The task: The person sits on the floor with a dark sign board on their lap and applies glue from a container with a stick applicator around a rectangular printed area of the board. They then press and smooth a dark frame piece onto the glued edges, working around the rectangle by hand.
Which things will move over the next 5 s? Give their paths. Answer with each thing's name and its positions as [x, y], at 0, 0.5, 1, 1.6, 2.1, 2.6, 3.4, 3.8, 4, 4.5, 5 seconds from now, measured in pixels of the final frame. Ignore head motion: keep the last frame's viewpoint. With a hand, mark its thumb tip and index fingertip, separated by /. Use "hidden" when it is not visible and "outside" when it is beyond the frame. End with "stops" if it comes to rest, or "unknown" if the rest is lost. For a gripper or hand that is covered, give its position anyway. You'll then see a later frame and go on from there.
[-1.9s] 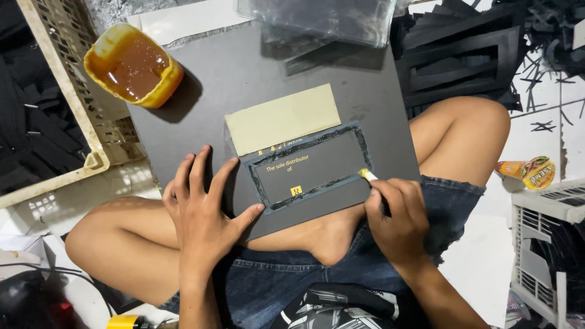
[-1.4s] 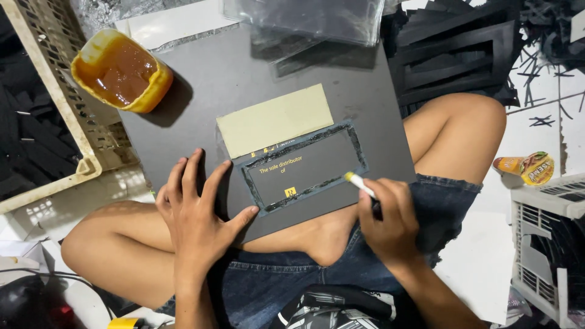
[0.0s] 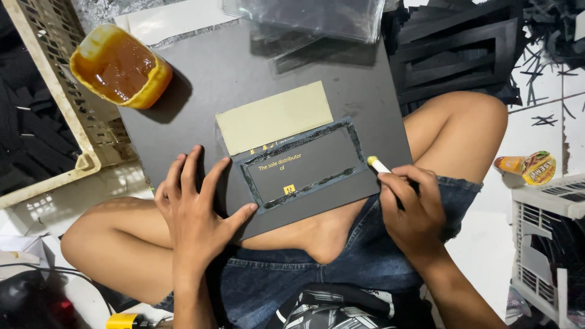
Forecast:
white glue applicator stick: [380, 167] [367, 173] [364, 174] [461, 152] [356, 140] [218, 116] [166, 61] stops
left hand: [256, 207]/[227, 160] [256, 207]/[226, 160] [255, 208]/[226, 160] [252, 209]/[221, 164] [204, 187]/[193, 166] [189, 182]/[179, 165] [186, 186]/[174, 166] [201, 140]/[187, 123] [202, 51]/[177, 25] [223, 43]/[202, 16] [222, 53]/[207, 22]
right hand: [387, 182]/[384, 176] [377, 184]/[373, 174] [375, 184]/[372, 175] [474, 161]/[475, 153] [355, 155]/[359, 133] [227, 127]/[218, 114] [190, 90]/[180, 74] [318, 53]/[319, 22] [306, 61]/[307, 28] [296, 60]/[293, 23] [294, 61]/[293, 35]

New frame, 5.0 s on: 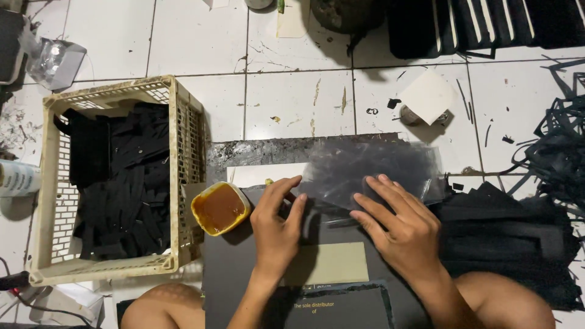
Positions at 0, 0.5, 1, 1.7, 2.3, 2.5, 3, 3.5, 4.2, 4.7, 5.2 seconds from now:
clear plastic window sheet: hidden hidden hidden hidden hidden [359, 202] [475, 241] outside outside outside [334, 322]
left hand: [304, 198]/[300, 178] [308, 197]/[300, 175] [305, 201]/[299, 180] [321, 206]/[294, 174] [336, 210]/[288, 175] [334, 210]/[283, 178] [324, 242]/[265, 209] outside outside outside outside
right hand: [357, 213]/[360, 197] [357, 210]/[357, 197] [361, 215]/[356, 204] [355, 211]/[349, 199] [351, 208]/[357, 207] [367, 191]/[368, 184] [544, 264]/[523, 256] outside outside/[397, 324] outside/[398, 306] [396, 312]/[397, 300]

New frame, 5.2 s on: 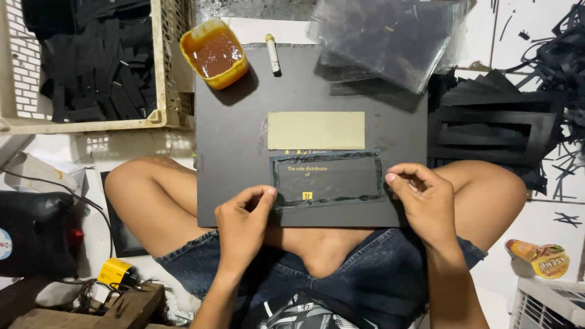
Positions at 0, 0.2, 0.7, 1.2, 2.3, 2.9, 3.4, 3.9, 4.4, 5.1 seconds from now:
left hand: [270, 194]/[273, 191] [271, 193]/[276, 190] [270, 190]/[272, 188] [275, 187]/[274, 188] [275, 186]/[273, 187] [274, 186]/[272, 187] [275, 186]/[273, 190] [276, 186]/[271, 189] [276, 198]/[272, 184] [284, 201]/[270, 195]
right hand: [388, 178]/[390, 169] [390, 177]/[392, 162] [388, 177]/[396, 170] [387, 176]/[396, 174] [386, 174]/[396, 174] [386, 175]/[395, 174] [386, 173]/[394, 175] [383, 174]/[392, 178] [397, 180]/[395, 171] [327, 213]/[318, 198]

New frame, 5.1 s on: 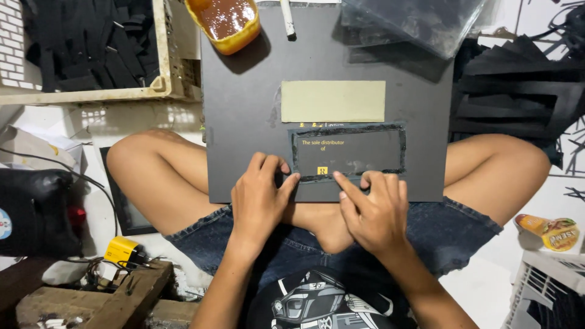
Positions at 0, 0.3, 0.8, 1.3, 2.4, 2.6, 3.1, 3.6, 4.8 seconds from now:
left hand: [298, 179]/[283, 174] [298, 181]/[284, 175] [293, 178]/[287, 155] [283, 134]/[275, 127] [280, 133]/[279, 129] [281, 134]/[278, 130] [280, 128]/[280, 127] [285, 131]/[285, 126] [360, 118]/[362, 107]
right hand: [343, 192]/[334, 177] [373, 189]/[365, 174] [393, 180]/[391, 159] [295, 158]/[280, 143] [294, 175]/[279, 156] [290, 179]/[276, 163] [300, 165]/[291, 139] [329, 153]/[324, 130] [400, 158]/[393, 136]

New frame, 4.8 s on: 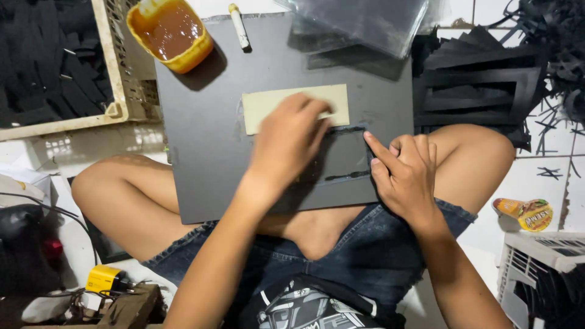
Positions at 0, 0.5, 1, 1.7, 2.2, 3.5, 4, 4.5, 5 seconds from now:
clear plastic window sheet: [327, 157] [327, 157] [327, 157] [327, 157] [327, 157] [327, 157] [327, 157] [320, 160] [311, 165]
dark rectangular frame piece: [324, 157] [324, 157] [324, 157] [324, 157] [324, 157] [324, 157] [324, 157] [320, 160] [311, 165]
left hand: [327, 124]/[327, 114] [360, 123]/[357, 113] [359, 121]/[358, 113] [359, 125]/[354, 119] [360, 124]/[354, 120] [269, 178]/[263, 141] [269, 180]/[261, 142] [265, 179]/[260, 140] [256, 180]/[256, 144]
right hand: [373, 159]/[363, 137] [372, 169]/[363, 147] [375, 194]/[366, 173] [370, 160]/[361, 144] [368, 156]/[358, 138] [358, 181]/[365, 160] [379, 165]/[400, 129] [386, 160]/[400, 133] [353, 174]/[361, 148]

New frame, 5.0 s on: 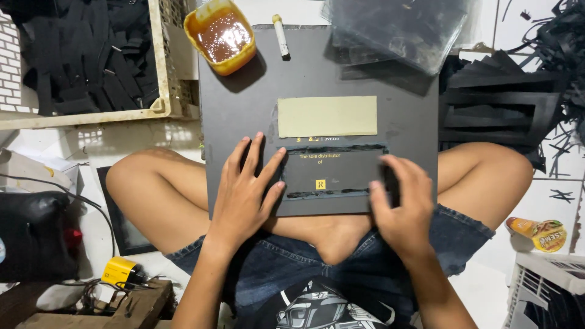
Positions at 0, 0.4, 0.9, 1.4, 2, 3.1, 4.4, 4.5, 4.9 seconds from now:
left hand: [281, 183]/[284, 149] [284, 194]/[281, 151] [286, 197]/[282, 151] [286, 197]/[283, 150] [287, 198]/[284, 150] [281, 194]/[282, 150] stops
right hand: [375, 182]/[385, 158] [291, 195]/[293, 150] [290, 191]/[288, 150] [325, 189]/[329, 147] [362, 190]/[372, 150] [387, 187]/[424, 155] [328, 215]/[320, 187] [341, 214]/[335, 185] [392, 210]/[395, 182]

